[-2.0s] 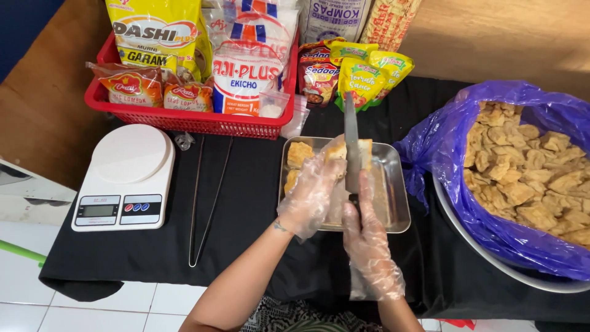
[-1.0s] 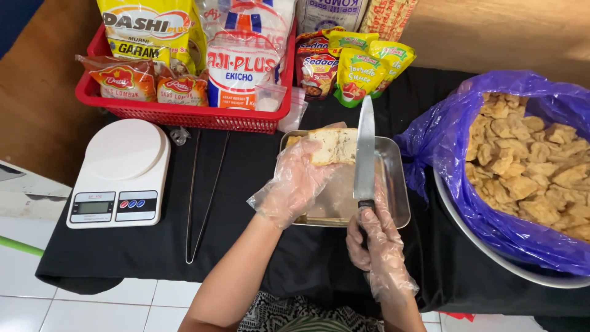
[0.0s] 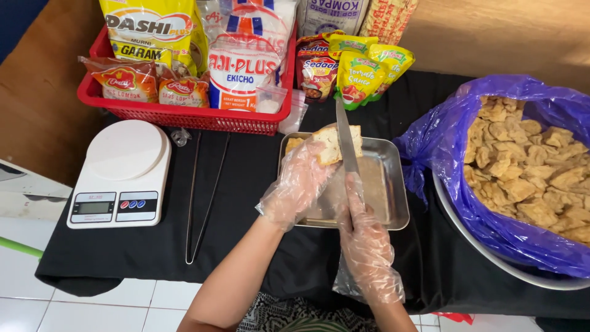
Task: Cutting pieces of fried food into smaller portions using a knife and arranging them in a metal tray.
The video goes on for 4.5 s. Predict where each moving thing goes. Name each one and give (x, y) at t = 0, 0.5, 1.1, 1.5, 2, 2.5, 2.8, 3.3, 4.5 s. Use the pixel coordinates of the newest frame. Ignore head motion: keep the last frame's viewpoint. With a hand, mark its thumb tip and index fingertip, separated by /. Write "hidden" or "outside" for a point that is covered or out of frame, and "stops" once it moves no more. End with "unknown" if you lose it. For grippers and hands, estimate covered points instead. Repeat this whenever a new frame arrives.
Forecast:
kitchen knife with black handle: (349, 159) (344, 164) (414, 120) (411, 121) (418, 118) (409, 120) (404, 118) (376, 101) (349, 87)
fried tofu piece: (336, 145) (335, 145) (344, 149) (349, 153) (353, 152) (355, 159) (349, 156) (341, 153) (324, 153)
left hand: (323, 143)/(337, 129) (319, 142)/(324, 135) (333, 139)/(333, 132) (334, 142)/(339, 136) (328, 137)/(341, 135) (350, 162)/(348, 130) (347, 159)/(341, 129) (264, 119)/(278, 115) (239, 119)/(258, 130)
right hand: (341, 212)/(350, 179) (343, 220)/(346, 190) (373, 169)/(393, 155) (371, 155)/(379, 148) (374, 155)/(382, 149) (369, 157)/(375, 151) (367, 157)/(373, 151) (348, 153)/(358, 135) (342, 126)/(353, 114)

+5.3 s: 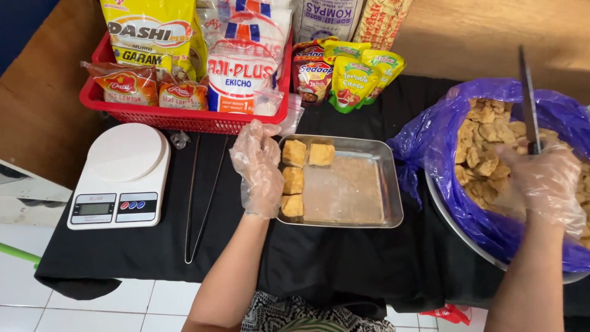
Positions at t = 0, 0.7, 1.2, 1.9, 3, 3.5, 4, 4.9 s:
kitchen knife with black handle: (530, 115) (550, 105) (462, 126) (425, 120) (343, 190) (361, 171) (347, 156) (348, 165)
fried tofu piece: hidden (503, 152) (374, 158) (354, 163) (317, 135) (342, 150) (334, 153) (348, 160)
left hand: (256, 121)/(270, 135) (268, 123)/(277, 138) (324, 151)/(338, 126) (353, 171)/(349, 136) (314, 134)/(317, 120) (341, 152)/(346, 137) (340, 150)/(343, 139) (348, 161)/(358, 150)
right hand: (494, 148)/(521, 148) (520, 140)/(526, 150) (393, 152)/(397, 147) (373, 149)/(377, 139) (341, 227)/(355, 190) (352, 207)/(374, 173) (345, 194)/(366, 158) (343, 208)/(360, 173)

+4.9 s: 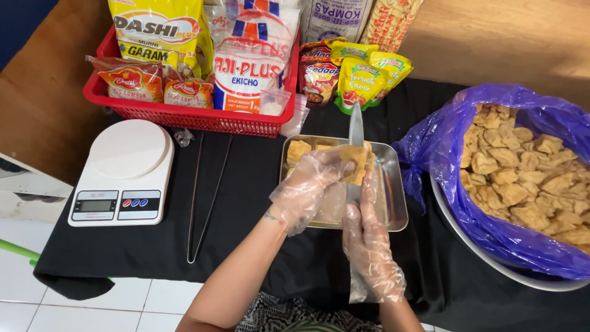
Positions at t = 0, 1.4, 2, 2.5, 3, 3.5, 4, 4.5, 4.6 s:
kitchen knife with black handle: (355, 168) (363, 168) (415, 142) (430, 122) (352, 117) (336, 127) (331, 127) (336, 124) (354, 117)
fried tofu piece: (355, 162) (356, 155) (355, 162) (367, 156) (329, 165) (322, 175) stops
left hand: (356, 164)/(365, 153) (342, 151)/(353, 137) (353, 168)/(347, 147) (253, 121)/(264, 134) (250, 124)/(263, 141) (253, 123)/(267, 145) stops
right hand: (349, 211)/(367, 176) (359, 200)/(379, 165) (360, 175)/(394, 150) (377, 161)/(403, 135) (331, 162)/(344, 140) (325, 169)/(333, 145) (320, 173)/(332, 146) (329, 159)/(339, 139) (345, 151)/(349, 151)

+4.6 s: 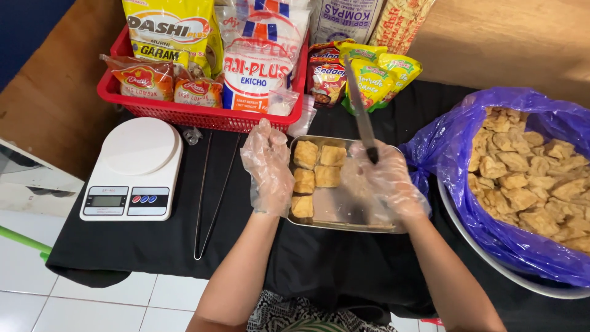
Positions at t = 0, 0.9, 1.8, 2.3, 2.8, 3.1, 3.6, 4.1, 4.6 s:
kitchen knife with black handle: (361, 117) (442, 146) (513, 108) (489, 105) (460, 110) (448, 113) (452, 115) (521, 132) (550, 140)
left hand: (263, 122)/(276, 142) (290, 120)/(278, 146) (295, 124)/(282, 146) (297, 125)/(282, 148) stops
right hand: (352, 151)/(356, 151) (420, 170)/(406, 185) (487, 152)/(493, 145) (499, 162)/(480, 138) (458, 152)/(473, 124) (455, 157)/(468, 132) (456, 162)/(473, 131) (483, 171)/(510, 145) (514, 161)/(564, 162)

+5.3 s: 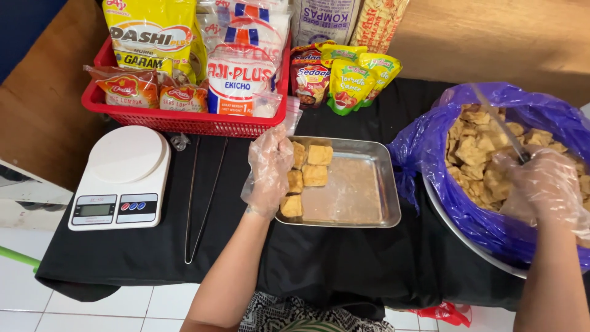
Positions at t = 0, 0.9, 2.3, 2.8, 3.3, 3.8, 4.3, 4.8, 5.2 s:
kitchen knife with black handle: (507, 132) (400, 107) (348, 160) (342, 173) (355, 168) (346, 159) (362, 144) (329, 171) (341, 180)
fried tofu piece: hidden (352, 139) (316, 132) (319, 136) (334, 152) (328, 152) (342, 165) (332, 155) (337, 151)
left hand: (282, 127)/(269, 152) (350, 166)/(333, 129) (310, 131)/(304, 116) (314, 139)/(311, 126) (336, 155)/(328, 144) (339, 144)/(329, 140) (347, 164)/(340, 156) (328, 149)/(327, 143) (322, 144)/(329, 140)
right hand: (497, 156)/(517, 158) (349, 145)/(366, 130) (343, 194)/(348, 165) (355, 215)/(344, 195) (349, 203)/(366, 174) (350, 188)/(359, 159) (345, 190)/(362, 151) (342, 209)/(344, 196) (339, 218)/(352, 185)

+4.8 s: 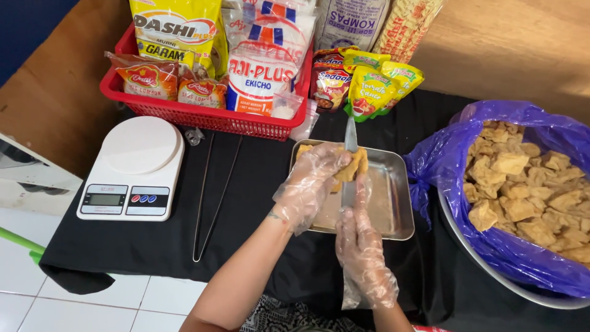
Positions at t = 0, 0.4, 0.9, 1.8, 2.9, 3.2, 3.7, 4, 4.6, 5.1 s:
kitchen knife with black handle: (349, 180) (356, 189) (358, 179) (359, 192) (369, 142) (337, 162) (337, 158) (334, 157) (386, 139) (513, 168)
fried tofu piece: (352, 163) (358, 159) (366, 165) (341, 148) (344, 187) (328, 206) stops
left hand: (348, 157)/(348, 151) (344, 152)/(350, 148) (350, 157)/(356, 156) (327, 140)/(341, 130) (261, 118)/(276, 114) (256, 121)/(277, 117) (257, 120)/(279, 118) (257, 120)/(279, 118) stops
right hand: (361, 220)/(363, 206) (352, 227)/(367, 194) (351, 215)/(370, 180) (359, 217)/(373, 183) (345, 185)/(356, 160) (331, 198)/(335, 173) (328, 197)/(333, 160) (325, 197)/(333, 155) (366, 178)/(376, 145) (468, 190)/(484, 165)

